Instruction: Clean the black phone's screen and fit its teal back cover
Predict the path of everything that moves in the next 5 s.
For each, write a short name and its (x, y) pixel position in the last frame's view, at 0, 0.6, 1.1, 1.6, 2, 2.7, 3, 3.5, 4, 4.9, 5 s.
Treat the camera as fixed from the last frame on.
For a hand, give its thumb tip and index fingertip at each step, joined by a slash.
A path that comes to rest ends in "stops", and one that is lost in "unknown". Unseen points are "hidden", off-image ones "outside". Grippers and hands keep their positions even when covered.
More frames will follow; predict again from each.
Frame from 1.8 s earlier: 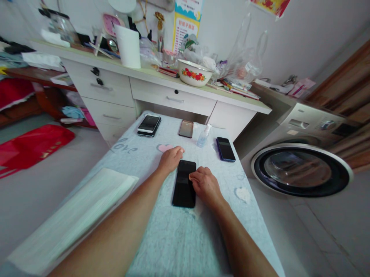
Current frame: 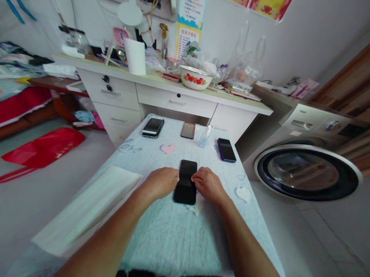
black phone with teal edge: (186, 182) (186, 181) (188, 181) (188, 179) (188, 174) (191, 174) (190, 174) (189, 173) (188, 173) (192, 167) (194, 166)
left hand: (178, 177)/(177, 185) (176, 180)/(177, 186) (181, 198)/(182, 182) (181, 198)/(182, 179) (178, 184)/(177, 173) (177, 184)/(179, 180) (176, 184)/(176, 182) (176, 185)/(174, 184) (177, 185)/(174, 184) (178, 167)/(178, 167) (179, 166)/(179, 165)
right hand: (196, 180)/(192, 181) (198, 178)/(193, 180) (197, 178)/(193, 179) (192, 179)/(188, 180) (195, 172)/(190, 169) (200, 168)/(195, 164) (195, 172)/(189, 168) (184, 181)/(176, 178) (186, 179)/(178, 176) (210, 162)/(205, 160) (212, 161)/(207, 160)

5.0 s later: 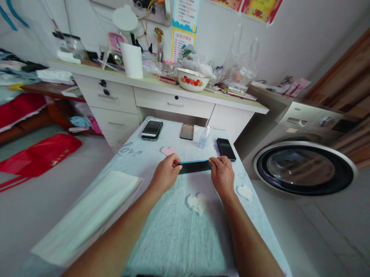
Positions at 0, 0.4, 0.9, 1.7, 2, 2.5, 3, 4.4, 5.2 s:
right hand: (213, 161)/(208, 160) (212, 160)/(209, 160) (193, 162)/(190, 164) (204, 161)/(200, 161) (213, 159)/(209, 160) (199, 161)/(194, 161) (185, 165)/(181, 166) (215, 158)/(211, 159) (191, 165)/(186, 163)

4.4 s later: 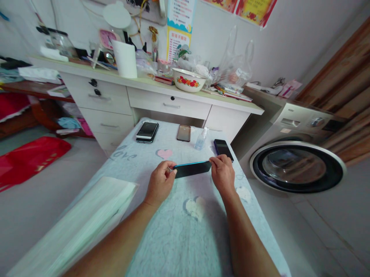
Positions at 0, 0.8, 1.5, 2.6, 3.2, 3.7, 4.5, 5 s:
right hand: (213, 161)/(209, 161) (188, 168)/(183, 167) (183, 171)/(177, 169) (213, 161)/(208, 159) (213, 164)/(208, 164) (212, 161)/(209, 160) (210, 168)/(206, 171) (212, 160)/(209, 160)

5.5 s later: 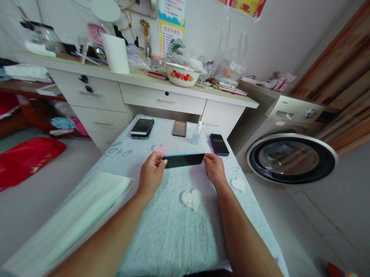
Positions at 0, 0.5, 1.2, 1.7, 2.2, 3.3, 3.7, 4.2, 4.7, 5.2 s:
right hand: (204, 157)/(201, 156) (206, 153)/(204, 152) (205, 161)/(200, 164) (206, 157)/(201, 158) (207, 153)/(202, 151) (191, 158)/(185, 156) (203, 154)/(199, 153) (200, 155)/(195, 154) (184, 160)/(179, 159) (174, 164)/(170, 162)

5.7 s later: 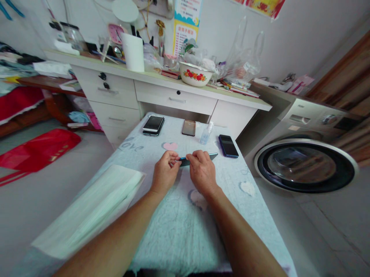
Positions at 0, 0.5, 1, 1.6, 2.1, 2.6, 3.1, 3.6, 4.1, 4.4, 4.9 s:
right hand: (191, 160)/(186, 159) (195, 160)/(189, 160) (184, 162)/(180, 160) (196, 159)/(191, 158) (186, 162)/(181, 161) (187, 161)/(183, 160) (186, 162)/(181, 161) (190, 160)/(185, 159) (201, 157)/(196, 156) (196, 159)/(191, 158) (187, 161)/(183, 160)

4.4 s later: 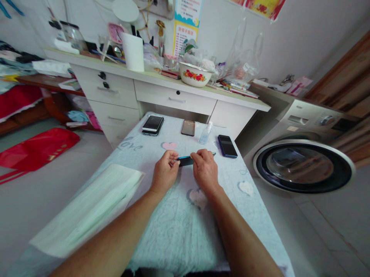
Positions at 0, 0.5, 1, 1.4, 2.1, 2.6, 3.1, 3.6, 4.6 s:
right hand: (195, 158)/(190, 157) (186, 161)/(182, 160) (197, 158)/(192, 156) (199, 158)/(194, 157) (187, 161)/(183, 160) (188, 160)/(184, 159) (196, 158)/(191, 156) (202, 156)/(197, 154) (211, 153)/(207, 152)

